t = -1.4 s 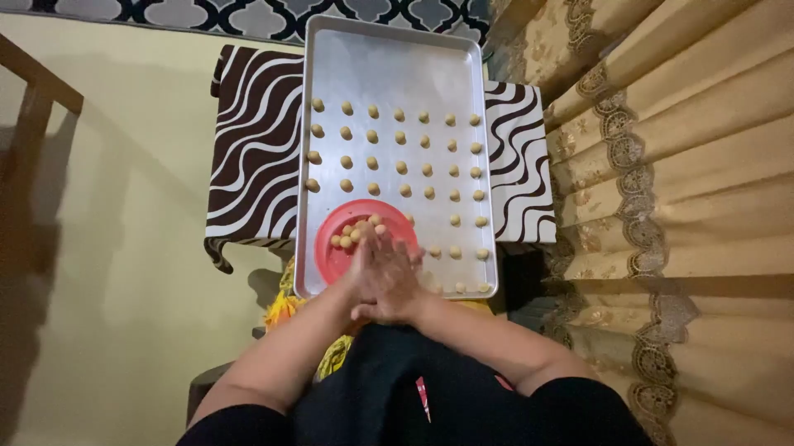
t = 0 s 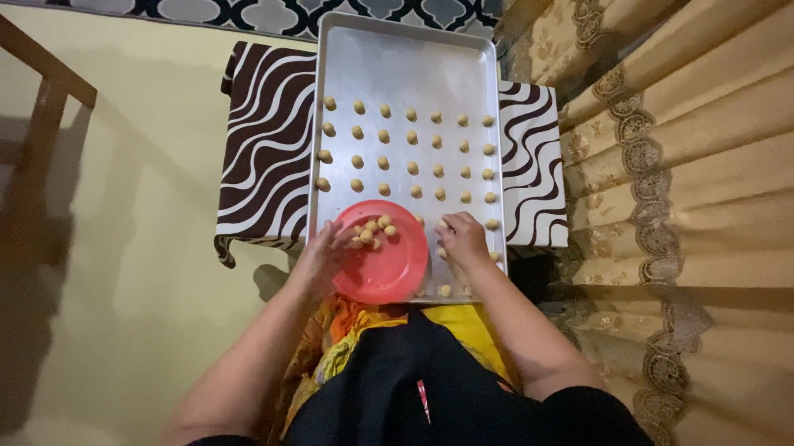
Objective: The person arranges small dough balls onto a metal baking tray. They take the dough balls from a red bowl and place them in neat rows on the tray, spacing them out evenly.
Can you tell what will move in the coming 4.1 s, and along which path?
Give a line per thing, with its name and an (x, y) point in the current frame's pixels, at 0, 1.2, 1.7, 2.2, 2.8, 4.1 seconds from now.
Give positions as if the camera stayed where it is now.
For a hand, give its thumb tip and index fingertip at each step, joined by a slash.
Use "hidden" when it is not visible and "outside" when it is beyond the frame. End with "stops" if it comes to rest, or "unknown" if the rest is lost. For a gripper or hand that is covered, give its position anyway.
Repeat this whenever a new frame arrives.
red plastic bowl: (377, 251) (377, 251) (378, 253) (381, 248) (385, 248) (250, 182)
bunch of dough balls: (373, 232) (373, 232) (367, 235) (363, 235) (357, 243) (378, 253)
left hand: (329, 219)/(344, 221) (313, 220)/(309, 219) (347, 261)/(331, 256) (356, 277)/(349, 238) (373, 283)/(350, 236) (249, 218)/(224, 216)
right hand: (435, 227)/(441, 216) (446, 234)/(447, 220) (414, 276)/(424, 255) (371, 269)/(403, 217) (358, 263)/(365, 216) (370, 275)/(379, 233)

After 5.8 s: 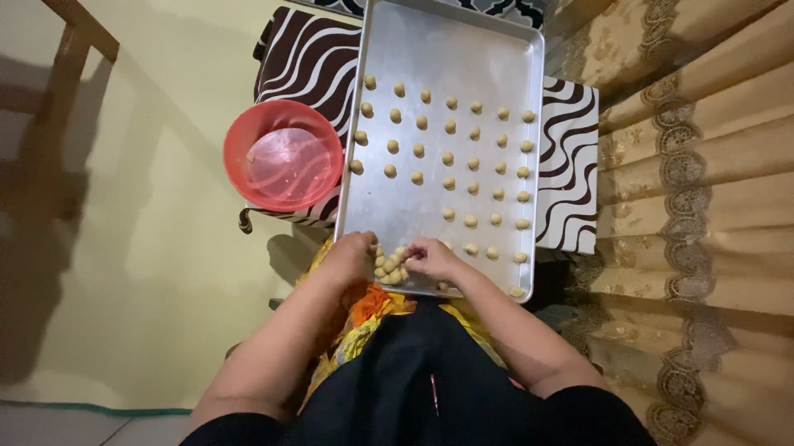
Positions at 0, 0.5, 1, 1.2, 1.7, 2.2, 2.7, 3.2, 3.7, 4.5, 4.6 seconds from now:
bunch of dough balls: (391, 266) (391, 266) (391, 266) (391, 266) (391, 266) (391, 266) (391, 266) (391, 266) (391, 266) (419, 273) (430, 274)
dough ball: hidden hidden hidden (407, 257) (387, 202) stops
dough ball: (402, 253) (418, 207) stops
dough ball: hidden hidden hidden hidden hidden hidden hidden (392, 265) (388, 236) stops
dough ball: hidden hidden hidden hidden hidden (404, 265) (422, 247) stops
left hand: (371, 270)/(376, 249) (366, 203)/(366, 202) (362, 217)/(365, 187) (372, 236)/(374, 218) (379, 263)/(380, 259) (352, 236)/(356, 236) (348, 222)/(352, 226) (378, 262)/(376, 259) (354, 260)/(354, 257) (344, 257)/(350, 255) (344, 258)/(351, 258)
right hand: (403, 265)/(403, 254) (413, 207)/(416, 204) (401, 255)/(395, 250) (407, 262)/(407, 252) (384, 208)/(388, 199) (404, 272)/(405, 261) (418, 253)/(426, 250) (391, 271)/(391, 261) (386, 245)/(392, 233) (414, 257)/(412, 258) (425, 257)/(421, 256)

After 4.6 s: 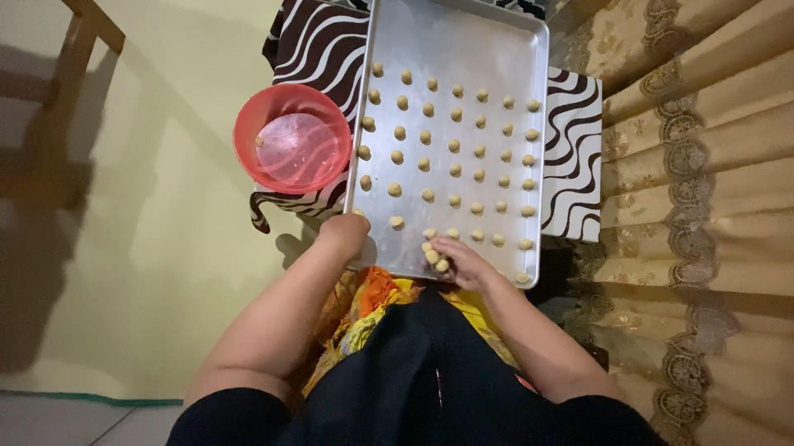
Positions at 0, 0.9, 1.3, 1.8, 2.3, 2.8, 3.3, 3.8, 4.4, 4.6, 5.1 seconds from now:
bunch of dough balls: (434, 256) (420, 256) (442, 253) (471, 237) (440, 236) (485, 236) hidden hidden hidden (467, 223) (471, 193)
left hand: (349, 241)/(356, 241) (389, 269)/(392, 258) (395, 260)/(393, 255) (388, 259)/(396, 247) (392, 255)/(397, 244) (362, 219)/(368, 210) (347, 208)/(355, 215) (356, 217)/(358, 204) (392, 223)/(392, 221) (395, 219)/(393, 217) (404, 234)/(403, 219)
right hand: (429, 240)/(425, 241) (407, 261)/(400, 249) (428, 262)/(429, 248) (450, 239)/(453, 233) (423, 235)/(429, 231) (467, 242)/(470, 225) (422, 242)/(425, 233) (430, 230)/(434, 216) (444, 229)/(449, 219) (449, 230)/(458, 220) (474, 184)/(471, 191)

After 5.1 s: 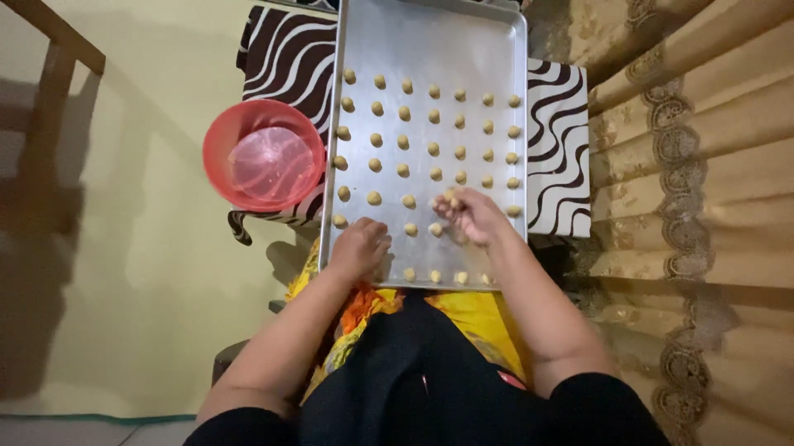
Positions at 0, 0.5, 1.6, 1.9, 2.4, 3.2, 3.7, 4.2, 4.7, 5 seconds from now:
bunch of dough balls: (450, 199) (466, 102) (460, 68) stops
left hand: (387, 244)/(386, 229) (381, 229)/(380, 220) (350, 239)/(351, 214) (337, 234)/(337, 213) (348, 236)/(349, 212) (342, 215)/(341, 203) (349, 213)/(341, 206) (347, 212)/(344, 207) (353, 214)/(342, 207) (354, 214)/(343, 207)
right hand: (453, 190)/(450, 197) (465, 108)/(467, 102) (420, 238)/(421, 220) (411, 239)/(417, 226) (458, 242)/(461, 236) (479, 242)/(484, 228) (501, 252)/(504, 233) (505, 238)/(507, 229) (479, 206)/(482, 196) (480, 198)/(484, 189)

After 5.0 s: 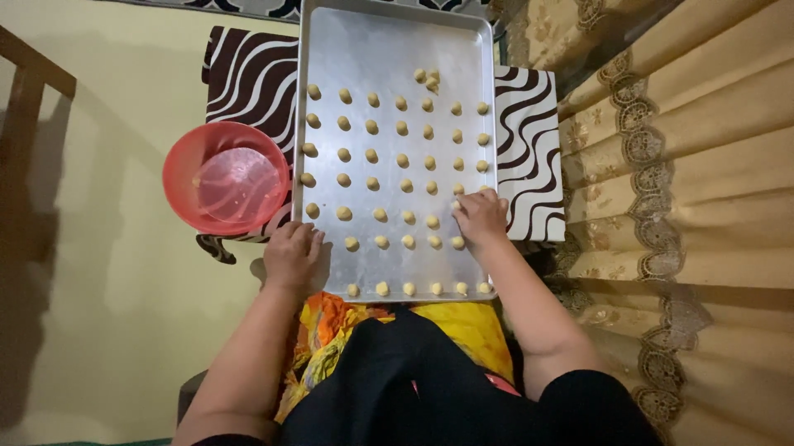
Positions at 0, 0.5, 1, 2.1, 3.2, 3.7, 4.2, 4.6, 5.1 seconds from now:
dough ball: (433, 222) (433, 222) (433, 222) (431, 203) stops
right hand: (454, 209)/(457, 200) (481, 221)/(481, 216) (475, 212)/(478, 207) (427, 214)/(433, 200) (376, 213)/(380, 204) (349, 220)/(356, 202) (337, 210)/(342, 202) (316, 223)/(311, 202) (311, 210)/(310, 190)

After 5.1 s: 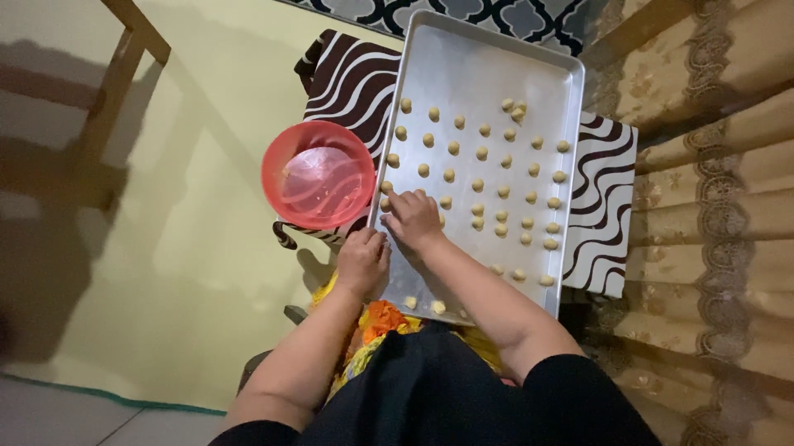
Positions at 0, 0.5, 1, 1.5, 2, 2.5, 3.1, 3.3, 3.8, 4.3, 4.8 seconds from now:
left hand: (388, 245)/(386, 237) (390, 245)/(387, 237) (390, 245)/(386, 239) (392, 250)/(389, 238) (384, 256)/(385, 237) (408, 266)/(408, 239) (419, 266)/(421, 243) (430, 250)/(434, 217) (407, 236)/(400, 213) (408, 269)/(406, 251) (406, 262)/(408, 242)
right hand: (385, 217)/(390, 198) (449, 233)/(453, 218) (437, 224)/(442, 209) (520, 250)/(520, 244) (433, 273)/(436, 259) (440, 267)/(444, 258) (441, 233)/(443, 218) (438, 231)/(438, 218) (439, 215)/(441, 206) (416, 221)/(417, 207) (417, 226)/(422, 210)

